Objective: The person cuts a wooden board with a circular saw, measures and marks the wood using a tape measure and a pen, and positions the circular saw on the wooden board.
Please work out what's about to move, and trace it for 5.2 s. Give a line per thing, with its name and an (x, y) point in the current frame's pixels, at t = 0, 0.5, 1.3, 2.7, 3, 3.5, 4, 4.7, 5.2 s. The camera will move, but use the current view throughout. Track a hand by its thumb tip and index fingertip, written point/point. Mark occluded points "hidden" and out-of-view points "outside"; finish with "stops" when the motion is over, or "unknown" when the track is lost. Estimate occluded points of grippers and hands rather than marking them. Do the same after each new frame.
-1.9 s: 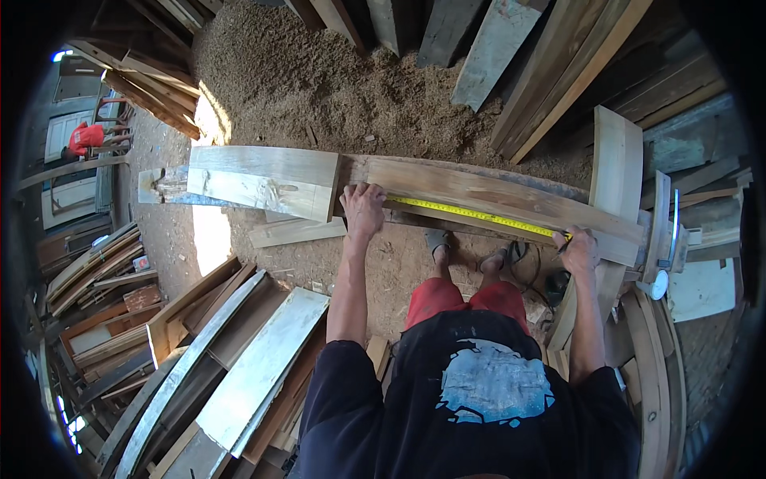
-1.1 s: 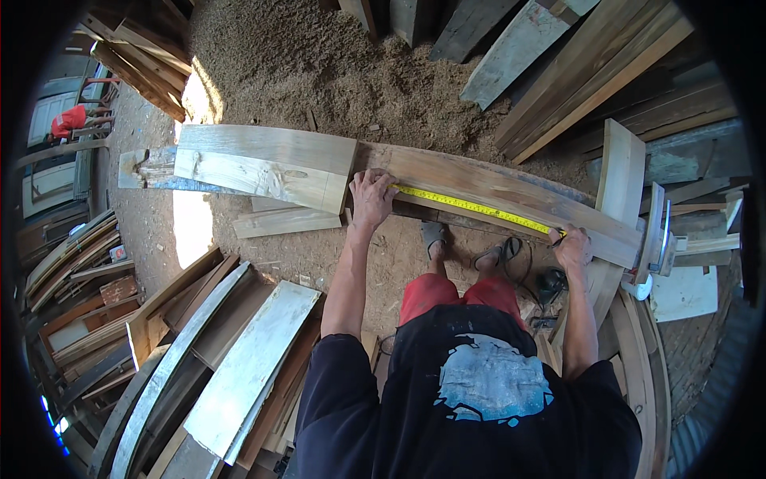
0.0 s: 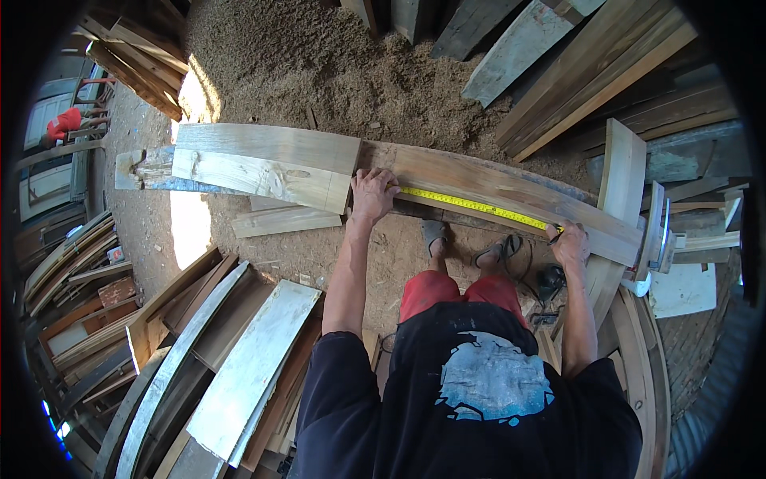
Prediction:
yellow tape measure: (558, 231) (558, 230) (558, 228) (557, 227) (556, 228) (557, 227) (556, 233) (615, 262) (623, 264)
left hand: (397, 191)/(393, 185) (396, 189)/(392, 184) (396, 190)/(392, 185) (395, 190)/(390, 185) (395, 189)/(389, 185) (397, 192)/(391, 183) (386, 185)/(383, 178) (356, 187)/(354, 180) (348, 185)/(344, 179)
right hand: (549, 228)/(562, 225) (548, 227)/(561, 222) (547, 227)/(561, 222) (547, 226)/(561, 224) (547, 226)/(560, 224) (547, 225)/(561, 224) (547, 230)/(554, 232) (617, 261)/(625, 256) (626, 263)/(635, 257)

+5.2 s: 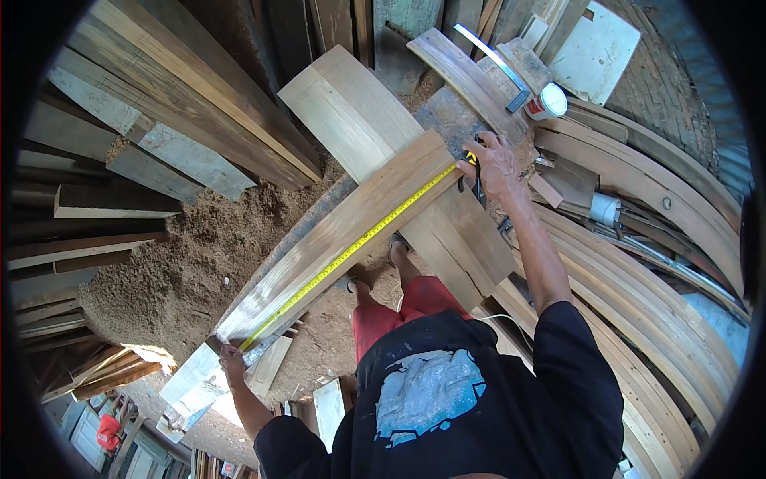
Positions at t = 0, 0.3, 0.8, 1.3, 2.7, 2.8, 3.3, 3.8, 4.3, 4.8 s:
yellow tape measure: (473, 158) (473, 159) (469, 153) (383, 233) (498, 277) (488, 281) (484, 273) (511, 268) (491, 253) (491, 253)
long narrow brown plank: (337, 232) (337, 232) (337, 232) (337, 232) (318, 219) (318, 221) (308, 222) (308, 219) (311, 218) (329, 225)
left hand: (240, 350)/(235, 350) (240, 350)/(235, 349) (242, 345)/(237, 344) (258, 326)/(252, 326) (323, 269)/(288, 232) (321, 268)/(287, 234) (312, 269)/(282, 236) (307, 270)/(280, 236) (306, 271)/(282, 235) (328, 267)/(289, 233)
right hand: (463, 166)/(468, 146) (463, 167)/(469, 147) (461, 166)/(468, 148) (372, 265)/(381, 247) (518, 274)/(512, 274) (509, 273)/(504, 274) (492, 272)/(497, 268) (521, 282)/(527, 278) (469, 291)/(470, 293) (519, 253)/(519, 252)

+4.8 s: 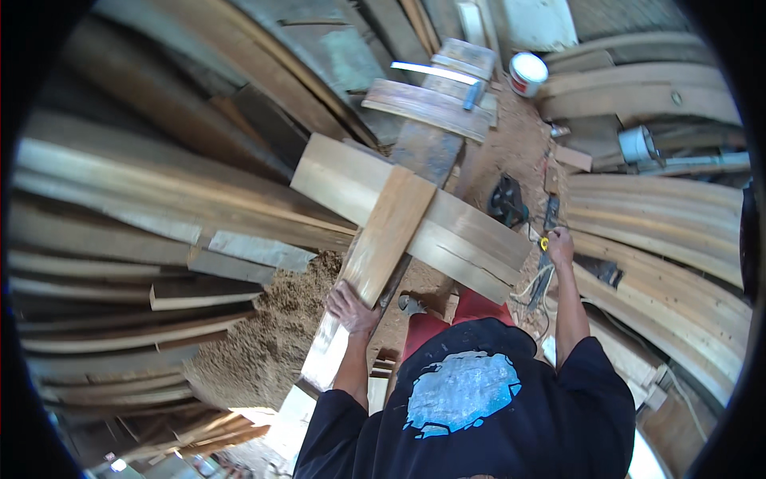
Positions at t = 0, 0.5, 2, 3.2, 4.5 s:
long narrow brown plank: (369, 268) (354, 289) (315, 394) (301, 401) (301, 401)
wide pale board with cracked end: (416, 217) (416, 217) (416, 217) (417, 202) (405, 253)
left hand: (378, 302)/(336, 282) (377, 311)/(351, 269) (348, 393)/(328, 361) (355, 301)/(330, 281) (364, 293)/(365, 283)
right hand: (551, 232)/(553, 230) (449, 256)/(450, 244) (383, 275)/(383, 271) (542, 239)/(551, 236) (519, 183)/(522, 196)

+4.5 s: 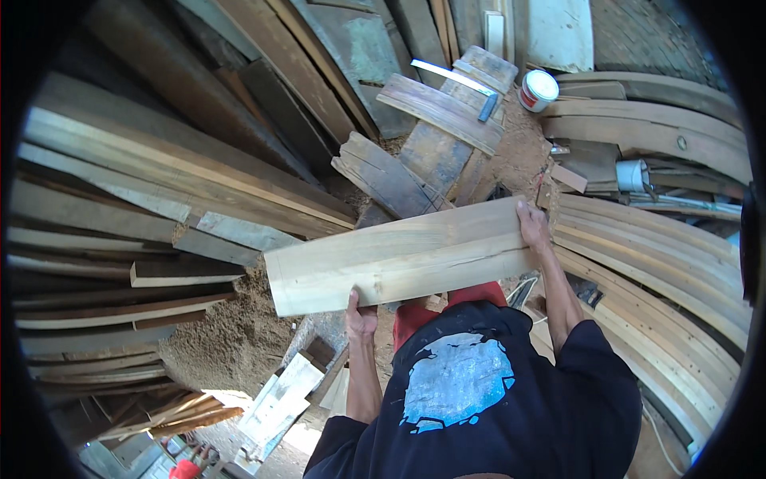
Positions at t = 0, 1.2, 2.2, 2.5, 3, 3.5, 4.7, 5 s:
wide pale board with cracked end: (401, 257) (384, 232) (392, 222) (385, 226) (383, 229) (381, 230) (382, 231) (375, 232)
wooden T-shaped saw guide: (442, 113) (442, 113) (453, 114) (450, 110) (417, 167) (398, 169) (397, 167) (402, 164)
left hand: (355, 292)/(355, 281) (400, 283)/(383, 248) (397, 212)/(371, 191) (368, 197)/(357, 210) (377, 219)/(353, 204) (425, 266)/(408, 225) (357, 207)/(351, 216) (373, 218)/(353, 202)
right hand: (519, 203)/(519, 215) (464, 180)/(466, 188) (487, 167)/(489, 166) (490, 165)/(490, 168) (474, 212)/(465, 220) (431, 227)/(431, 235) (442, 232)/(437, 230) (465, 213)/(468, 213)

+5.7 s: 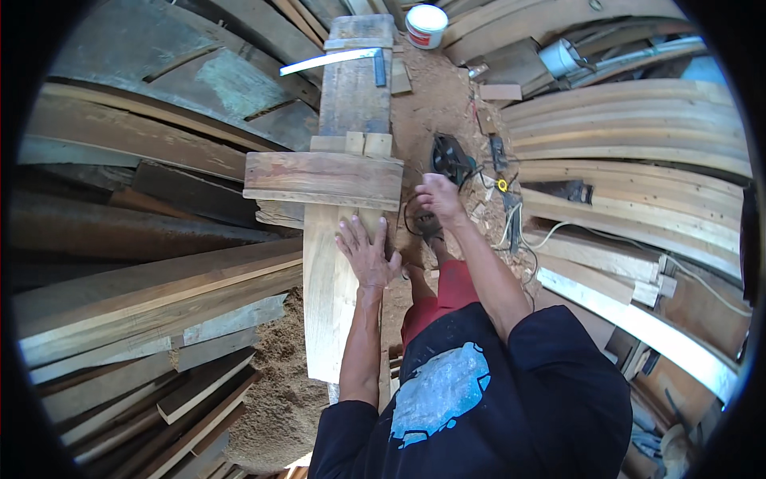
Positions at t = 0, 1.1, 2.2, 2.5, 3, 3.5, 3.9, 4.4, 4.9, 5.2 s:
teal circular saw: (451, 160) (451, 160) (451, 160) (451, 160) (451, 160) (451, 160) (451, 160) (453, 162) (464, 183) (473, 223)
left hand: (397, 256)/(384, 219) (391, 257)/(380, 230) (393, 261)/(384, 234) (405, 242)/(393, 212) (405, 230)/(378, 207) (399, 256)/(387, 224) (392, 264)/(383, 238) (395, 282)/(380, 265) (398, 258)/(379, 237) (396, 255)/(383, 226)
right hand: (426, 176)/(423, 177) (454, 224)/(455, 221) (443, 225)/(434, 216) (500, 167)/(496, 166) (340, 387)/(299, 363) (455, 223)/(461, 226) (458, 224)/(455, 217) (451, 191)/(448, 186) (460, 198)/(464, 192) (469, 232)/(473, 224)

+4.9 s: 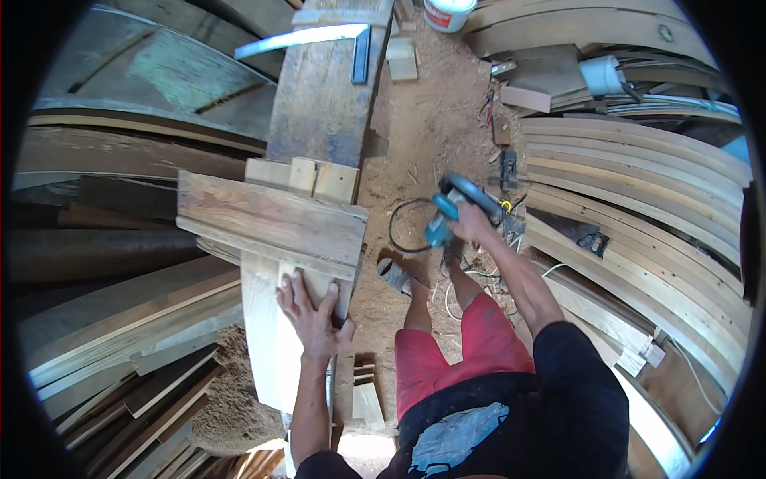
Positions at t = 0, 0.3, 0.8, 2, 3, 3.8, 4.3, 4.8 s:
teal circular saw: (461, 210) (460, 273) (464, 331) (469, 273) (474, 305) (398, 289) (389, 242) (384, 238)
left hand: (355, 314)/(333, 285) (354, 306)/(339, 271) (355, 299)/(341, 265) (349, 318)/(342, 282) (353, 307)/(341, 270) (355, 297)/(344, 261) (446, 381)/(431, 373) (488, 400)/(492, 397)
right hand: (453, 223)/(459, 215) (454, 276)/(461, 264) (471, 336)/(473, 312) (477, 296)/(479, 281) (485, 332)/(487, 306) (405, 319)/(402, 280) (398, 268)/(404, 235) (395, 255)/(409, 239)

